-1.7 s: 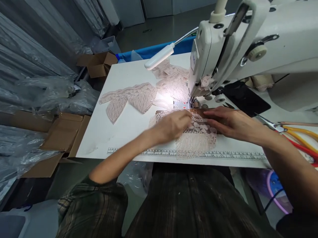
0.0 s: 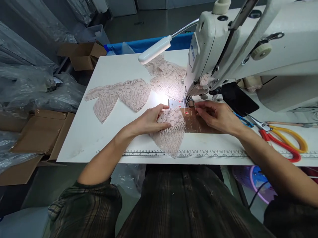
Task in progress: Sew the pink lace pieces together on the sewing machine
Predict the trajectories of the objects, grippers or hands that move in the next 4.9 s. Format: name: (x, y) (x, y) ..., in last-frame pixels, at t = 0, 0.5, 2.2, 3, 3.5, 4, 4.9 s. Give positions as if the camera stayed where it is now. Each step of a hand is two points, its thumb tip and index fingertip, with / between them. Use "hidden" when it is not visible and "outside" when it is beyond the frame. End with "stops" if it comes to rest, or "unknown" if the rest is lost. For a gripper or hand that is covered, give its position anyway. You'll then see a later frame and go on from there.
pink lace piece: (170, 129) (174, 125) (175, 125) (176, 125) (176, 129) (176, 126) (176, 123)
left hand: (173, 126)/(170, 110) (174, 120)/(167, 105) (172, 121)/(165, 107) (173, 111)/(171, 107) (181, 120)/(182, 115) (182, 116)/(185, 110) (180, 115)/(185, 108)
right hand: (194, 112)/(190, 107) (190, 118)/(182, 112) (195, 124)/(184, 122) (193, 125)/(183, 124) (194, 125)/(183, 124) (193, 123)/(185, 118) (193, 123)/(185, 119)

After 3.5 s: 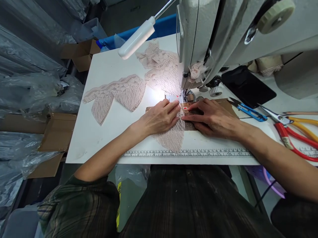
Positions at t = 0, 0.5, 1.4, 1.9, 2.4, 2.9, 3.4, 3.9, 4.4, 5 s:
pink lace piece: (171, 129) (173, 125) (172, 124) (174, 125) (175, 126) (177, 117) (176, 111) (173, 108) (170, 101) (169, 99)
left hand: (178, 118)/(180, 111) (180, 113)/(184, 106) (177, 112)/(183, 103) (179, 111)/(182, 104) (181, 115)/(183, 111) (180, 112)/(183, 106) (180, 106)/(182, 100) (174, 110)/(174, 101) (178, 118)/(174, 121) (175, 115)/(179, 111)
right hand: (193, 122)/(181, 121) (192, 120)/(184, 115) (192, 120)/(183, 116) (192, 120)/(182, 116) (193, 119)/(183, 114) (190, 114)/(184, 107) (193, 114)/(185, 106) (199, 111)/(189, 106) (185, 133)/(183, 121) (189, 127)/(182, 126)

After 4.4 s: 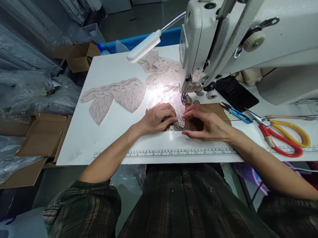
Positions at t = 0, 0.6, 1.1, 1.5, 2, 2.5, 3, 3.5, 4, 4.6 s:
pink lace piece: (170, 103) (169, 101) (170, 102) (169, 102) (170, 104) (170, 105) (168, 101) (169, 101) (168, 100) (167, 96)
left hand: (177, 119)/(173, 122) (174, 115)/(178, 112) (177, 123)/(179, 120) (177, 124)/(178, 125) (177, 126)/(179, 126) (177, 125)/(177, 127) (176, 130)/(176, 129) (176, 131)/(178, 125) (178, 130)/(179, 121) (180, 126)/(182, 112)
right hand: (184, 133)/(182, 121) (187, 127)/(181, 126) (194, 116)/(186, 114) (192, 116)/(182, 109) (192, 117)/(182, 111) (191, 119)/(181, 117) (191, 121)/(181, 119) (190, 120)/(182, 116) (189, 116)/(183, 110) (189, 115)/(183, 109)

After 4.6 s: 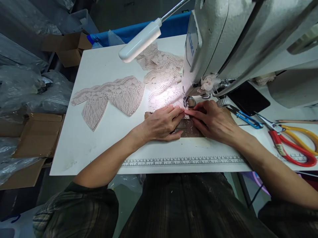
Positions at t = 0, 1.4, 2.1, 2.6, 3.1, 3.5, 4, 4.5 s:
pink lace piece: (168, 99) (166, 91) (167, 91) (167, 92) (167, 91) (166, 90) (165, 87) (165, 92)
pink lace piece: (163, 74) (163, 74) (163, 74) (163, 74) (163, 74) (163, 74) (163, 74) (166, 59)
left hand: (183, 132)/(185, 116) (182, 125)/(184, 108) (181, 123)/(184, 109) (182, 124)/(184, 107) (181, 124)/(184, 106) (181, 123)/(183, 107) (182, 117)/(183, 102) (172, 69)/(168, 74)
right hand: (193, 119)/(186, 112) (196, 117)/(189, 108) (205, 109)/(200, 106) (204, 110)/(201, 110) (204, 97)/(201, 106) (202, 112)/(199, 106) (206, 110)/(203, 109) (203, 114)/(200, 108)

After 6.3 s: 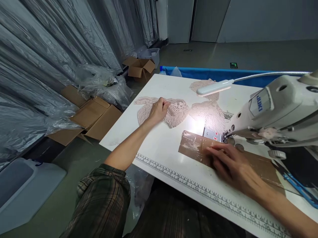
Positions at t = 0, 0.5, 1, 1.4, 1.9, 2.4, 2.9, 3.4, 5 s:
pink lace piece: (164, 110) (145, 98) (108, 100) (92, 104) (130, 128) (175, 158) (210, 162) (216, 158) (223, 157)
left hand: (167, 105)/(165, 108) (139, 91)/(142, 87) (86, 88)/(80, 85) (73, 97)/(57, 93) unknown
right hand: (215, 160)/(206, 151) (174, 129)/(169, 120) (174, 131)/(171, 118) (155, 127)/(154, 111) (155, 124)/(155, 113) (176, 179)/(171, 168) (214, 168)/(207, 157) (237, 159)/(232, 149) (250, 161)/(247, 161)

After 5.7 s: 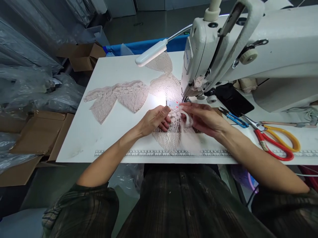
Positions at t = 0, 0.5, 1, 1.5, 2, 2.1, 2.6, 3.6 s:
left hand: (170, 106)/(171, 116) (169, 125)/(166, 110) (169, 124)/(164, 109) (170, 125)/(164, 110) (168, 123)/(164, 110) (167, 121)/(163, 109) (169, 123)/(163, 109) (167, 116)/(164, 107)
right hand: (182, 108)/(181, 108) (186, 123)/(180, 116) (184, 117)/(178, 112) stops

